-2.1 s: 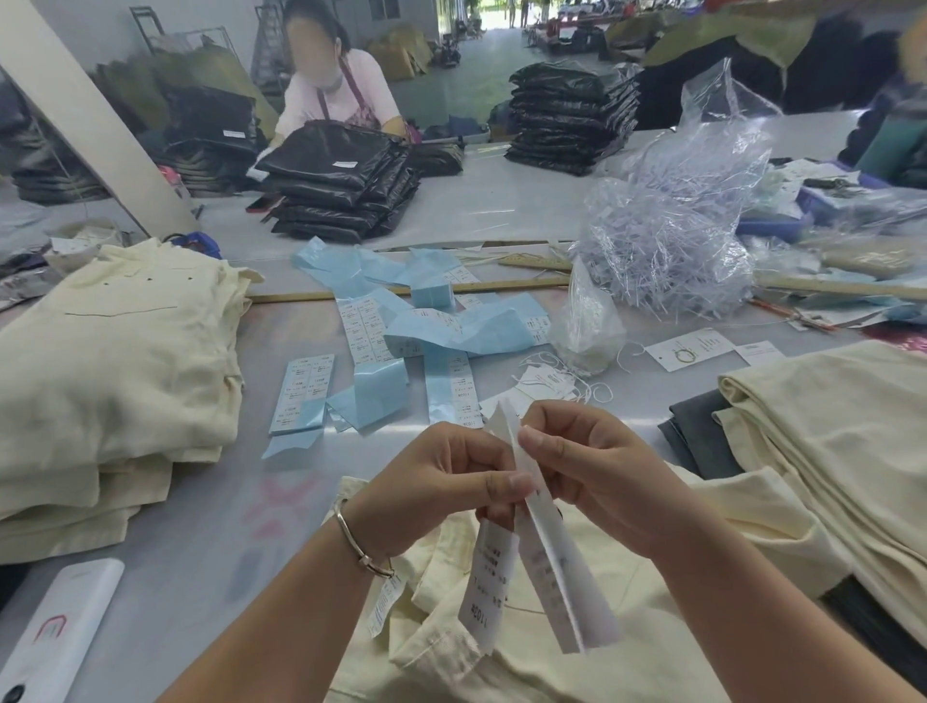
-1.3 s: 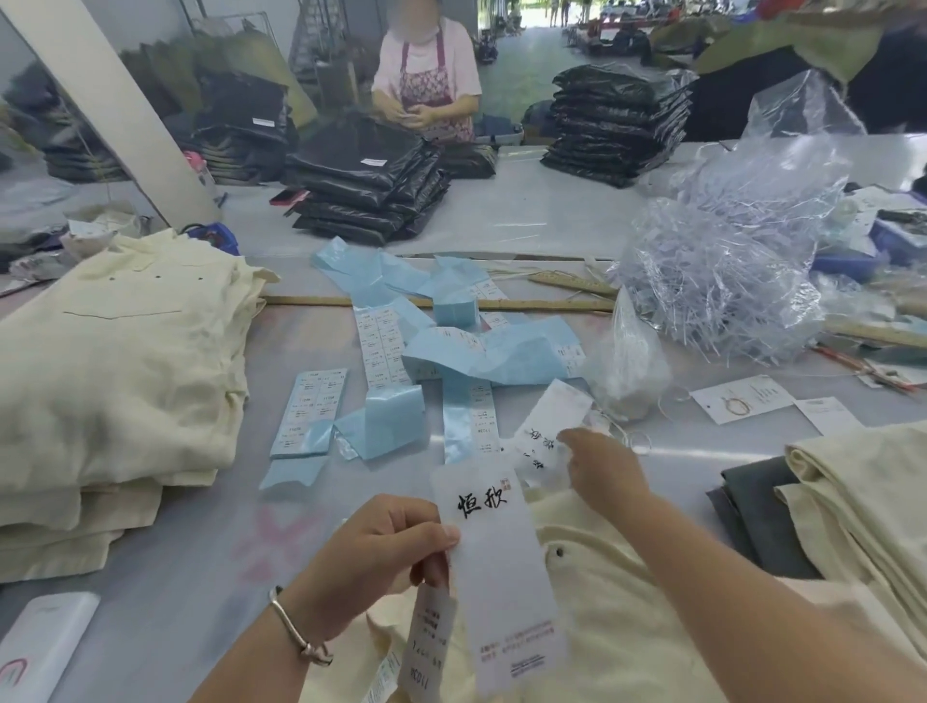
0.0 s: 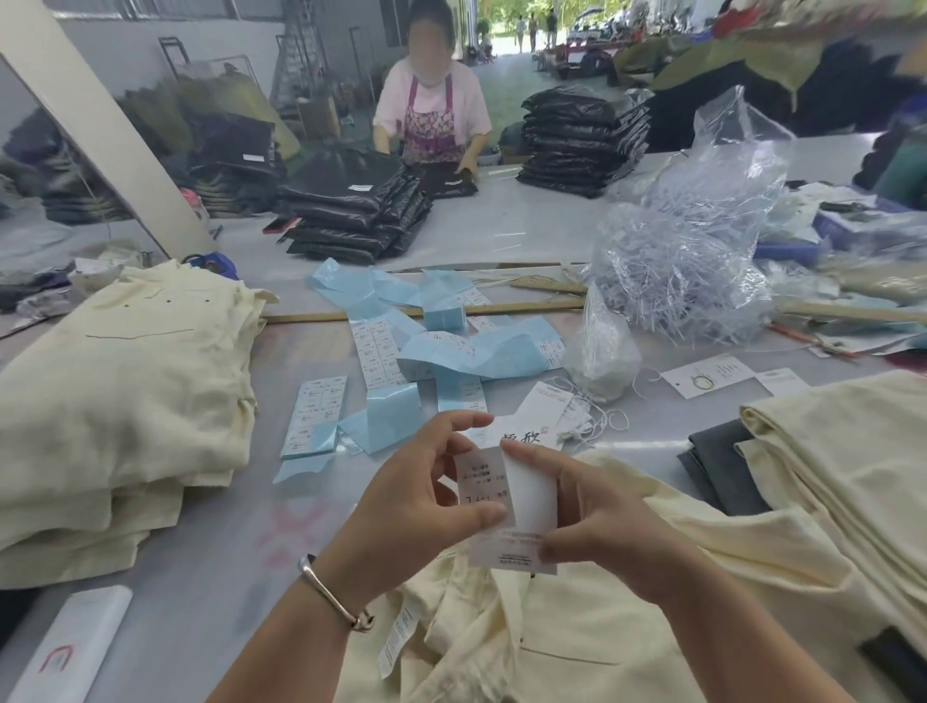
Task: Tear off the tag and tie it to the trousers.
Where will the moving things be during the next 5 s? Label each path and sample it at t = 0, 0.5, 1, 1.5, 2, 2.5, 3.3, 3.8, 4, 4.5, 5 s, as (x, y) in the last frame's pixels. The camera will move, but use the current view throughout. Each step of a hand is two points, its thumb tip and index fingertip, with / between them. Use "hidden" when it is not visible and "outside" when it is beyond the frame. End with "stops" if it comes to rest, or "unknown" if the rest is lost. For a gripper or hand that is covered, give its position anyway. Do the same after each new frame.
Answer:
white hang tag with calligraphy: (524, 500) (530, 510) (526, 509) (524, 492) (533, 515) (522, 538) (400, 515) (343, 538) (340, 536) (375, 552) (432, 593)
small printed sticker label: (484, 488) (516, 499) (518, 490) (513, 479) (530, 505) (525, 525) (398, 520) (332, 539) (327, 542) (362, 554) hidden
white tag string: hidden hidden hidden hidden hidden (457, 481) (457, 481) (442, 498) (451, 457) (550, 478) (570, 504)
left hand: (508, 512)/(501, 420) (537, 524)/(545, 426) (535, 508)/(536, 417) (541, 504)/(490, 422) (525, 527)/(525, 513) (532, 561)/(536, 542) (394, 482)/(395, 507) (337, 495)/(353, 510) (337, 495)/(351, 511) (380, 508)/(391, 533) (444, 547)/(469, 569)
right hand: (542, 552)/(501, 448) (560, 564)/(494, 452) (539, 557)/(493, 446) (528, 527)/(508, 428) (520, 467)/(521, 442) (519, 453)/(518, 448) (483, 468)/(473, 454) (452, 485)/(451, 484) (465, 446)/(458, 449) (562, 469)/(558, 457) (573, 510)/(565, 478)

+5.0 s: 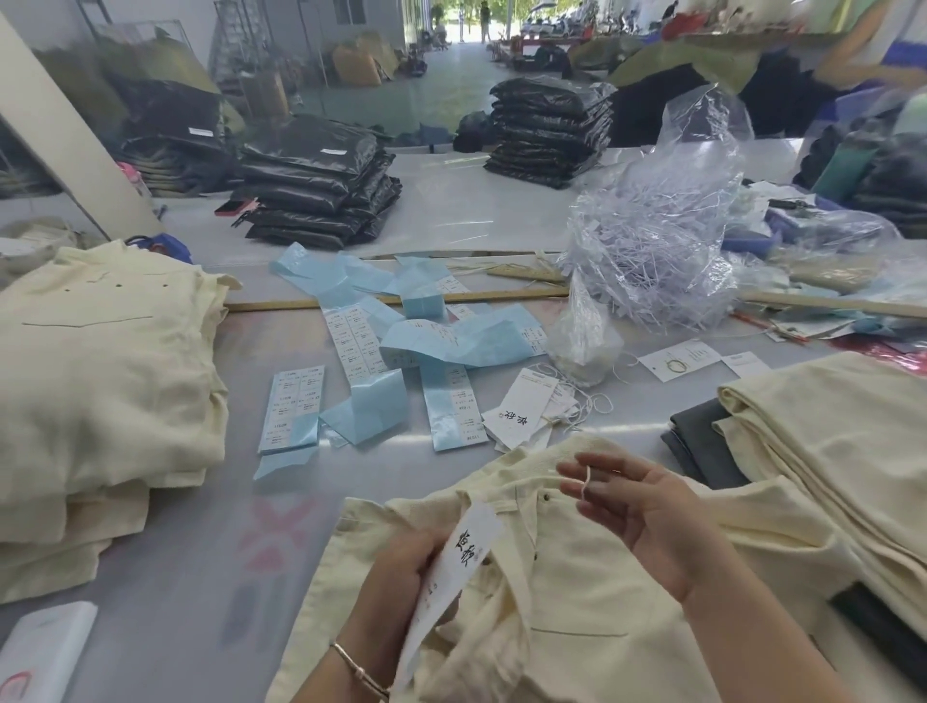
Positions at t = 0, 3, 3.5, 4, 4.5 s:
white hang tag with calligraphy: (448, 583) (218, 643) (273, 655) (333, 635) (440, 646)
white tag string: (585, 484) (223, 618) (286, 619) (340, 621) (464, 541)
beige trousers: (601, 602) (562, 578) (586, 591) stops
left hand: (457, 536)/(484, 555) (261, 554)/(264, 575) (286, 595)/(283, 626) (341, 569)/(345, 594) (478, 541)/(483, 542)
right hand: (588, 490)/(576, 460) (363, 594)/(349, 559) (366, 513)/(362, 518) (511, 449)/(506, 433) (464, 555)/(460, 540)

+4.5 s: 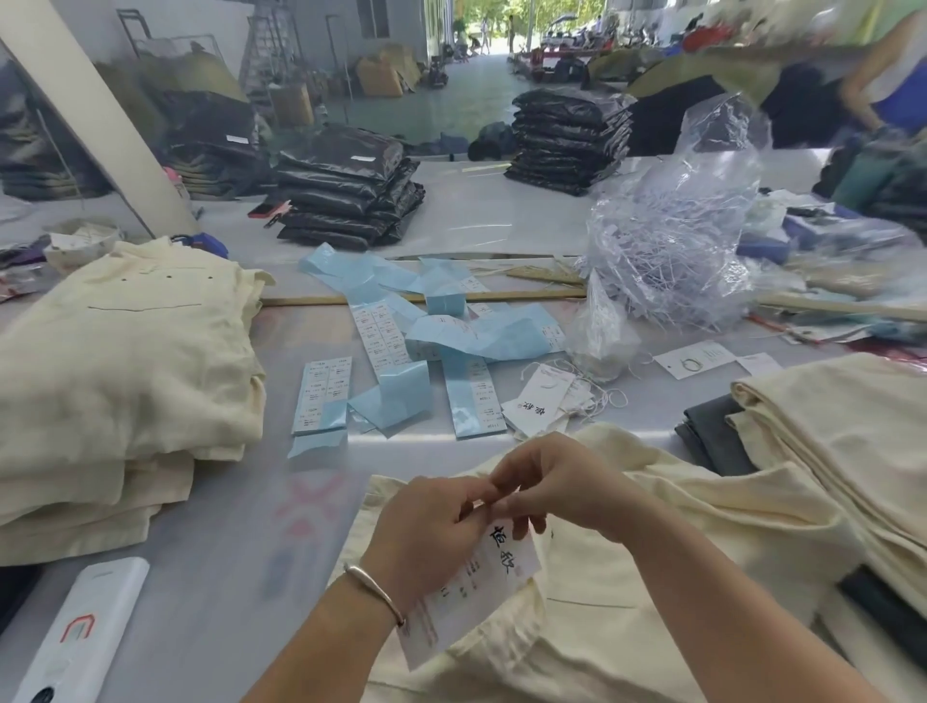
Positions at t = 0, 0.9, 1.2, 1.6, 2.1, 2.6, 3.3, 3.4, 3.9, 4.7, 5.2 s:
white hang tag with calligraphy: (466, 591) (478, 580) (473, 526) (495, 528) (486, 519) (501, 502) (475, 516) (470, 512) (561, 553) (625, 578) (635, 565)
small printed sticker label: (463, 583) (466, 571) (464, 534) (489, 535) hidden hidden hidden hidden hidden hidden hidden
white tag string: (490, 500) (539, 444) (506, 446) (505, 446) (498, 449) (500, 449) (495, 441) (493, 453) (550, 475) (612, 494) (622, 494)
left hand: (502, 501)/(506, 503) (503, 506)/(498, 509) (445, 455)/(445, 471) (475, 459)/(486, 435) (475, 449)/(497, 446) (494, 459)/(501, 433) (488, 456)/(491, 444) (487, 457)/(488, 452) (559, 486)/(556, 474) (571, 482)/(611, 498) (615, 495)/(629, 496)
right hand: (489, 513)/(485, 500) (532, 445)/(540, 450) (515, 450)/(520, 461) (511, 444)/(509, 455) (504, 443)/(506, 453) (502, 445)/(506, 467) (498, 462)/(496, 478) (494, 461)/(491, 473) (555, 480)/(552, 493) (617, 502)/(664, 514) (620, 497)/(640, 509)

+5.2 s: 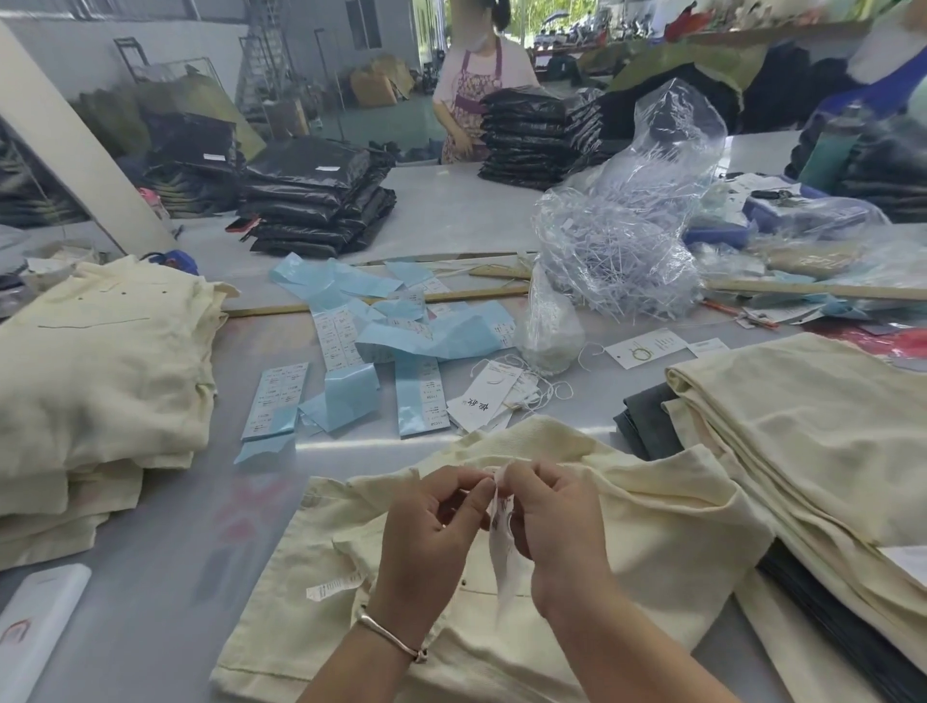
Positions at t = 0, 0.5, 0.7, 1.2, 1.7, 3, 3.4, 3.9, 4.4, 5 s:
white hang tag with calligraphy: (503, 551) (482, 517) (482, 486) (496, 528) (486, 539) (453, 501) (438, 482) (502, 453) (544, 479) (516, 483)
white tag string: (497, 481) (483, 473) (485, 466) (489, 449) (483, 453) (500, 405) (443, 390) (551, 395) (460, 465) (437, 480)
beige trousers: (536, 580) (536, 580) (536, 580) (536, 580) (536, 580) (536, 580) (504, 582) (535, 583) (516, 574) (519, 562)
left hand: (490, 483)/(502, 483) (483, 477)/(484, 457) (508, 480)/(499, 439) (466, 449)/(489, 465) (464, 453)/(490, 459) (367, 485)/(366, 480) (428, 549)/(413, 541) (429, 498)/(441, 464) (430, 477)/(428, 480) (428, 478)/(425, 484)
right hand: (499, 485)/(507, 495) (480, 478)/(489, 483) (486, 461)/(487, 462) (499, 452)/(495, 470) (489, 461)/(491, 481) (506, 392)/(503, 399) (460, 376)/(452, 377) (556, 385)/(558, 387) (455, 460)/(453, 462) (449, 486)/(439, 488)

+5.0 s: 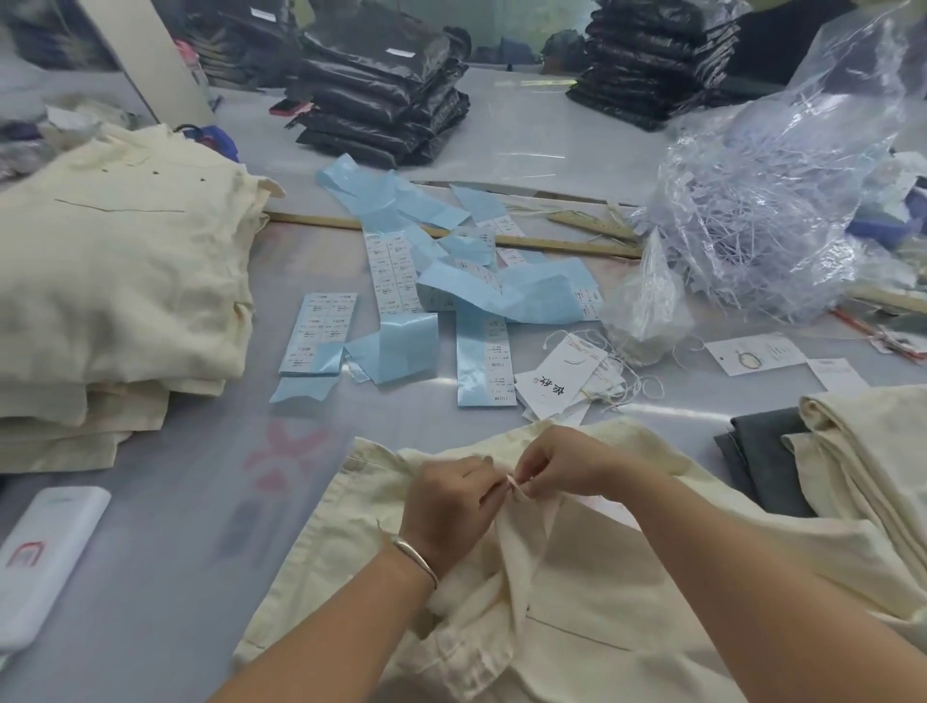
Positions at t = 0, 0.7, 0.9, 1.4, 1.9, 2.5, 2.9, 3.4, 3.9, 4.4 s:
white hang tag with calligraphy: (611, 510) (632, 516) (633, 520) (587, 487) (613, 498) (625, 496) (588, 500) (586, 499) (590, 496) (596, 502)
white tag string: (513, 483) (501, 498) (499, 501) (525, 487) (537, 498) (551, 501) (564, 483) (572, 485) (572, 486) (575, 502)
left hand: (501, 478)/(498, 485) (489, 488)/(490, 490) (491, 491)/(487, 492) (512, 480)/(512, 495) (518, 480)/(515, 454) (538, 500)/(540, 501) (558, 493)/(567, 496) (565, 486)/(572, 494) (563, 491)/(564, 499) (573, 506)/(559, 502)
right hand: (524, 490)/(515, 494) (500, 496)/(501, 503) (501, 496)/(499, 504) (542, 492)/(562, 443) (571, 532)/(572, 516) (560, 504)/(562, 509) (570, 500)/(573, 491) (578, 500)/(574, 487) (575, 499)/(573, 484) (581, 507)/(580, 471)

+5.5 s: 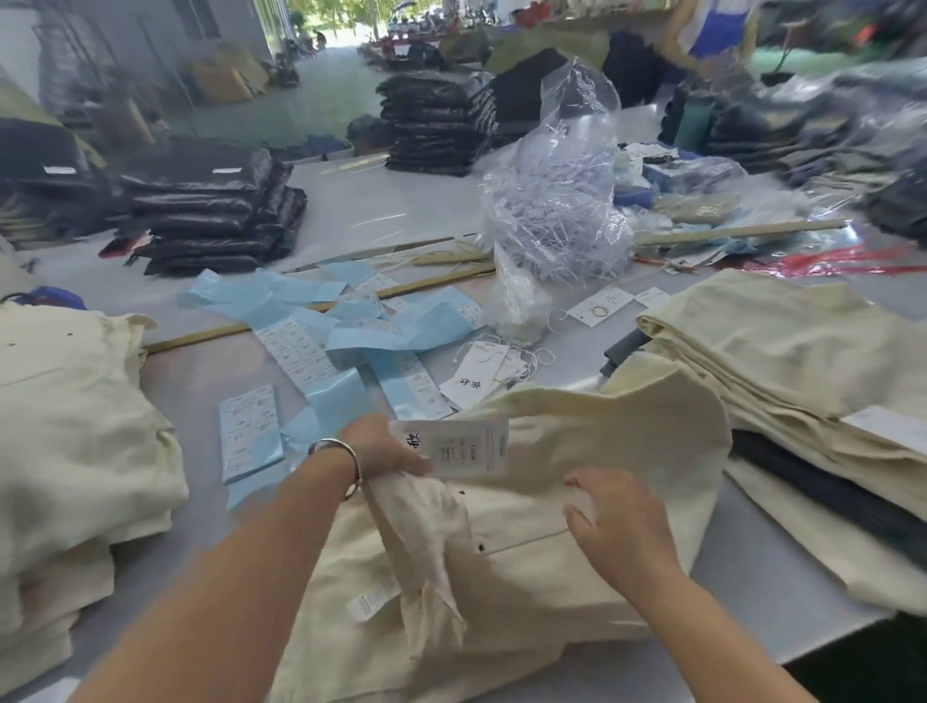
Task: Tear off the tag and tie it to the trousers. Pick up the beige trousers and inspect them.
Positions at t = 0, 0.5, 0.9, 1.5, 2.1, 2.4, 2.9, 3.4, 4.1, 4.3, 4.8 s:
white hang tag with calligraphy: (450, 448) (470, 469) (565, 467) outside outside outside hidden hidden hidden hidden hidden
beige trousers: (507, 529) (517, 544) (555, 573) outside outside outside hidden hidden hidden hidden hidden
beige trousers: (72, 435) (72, 435) (72, 435) (72, 435) (72, 435) (72, 435) (72, 435) outside (31, 456) (25, 452) (195, 401)
left hand: (429, 468)/(406, 452) (470, 486)/(434, 467) (552, 499)/(567, 500) outside outside (853, 418)/(840, 432) (200, 472)/(211, 476) (40, 522)/(39, 477) outside outside outside/(79, 414)
right hand: (564, 500)/(557, 471) (602, 553)/(687, 534) (604, 601)/(592, 568) outside outside (922, 341)/(911, 350) (441, 450)/(458, 447) (121, 479)/(130, 475) (122, 432)/(115, 428) (80, 380)/(58, 367) (226, 321)/(146, 309)

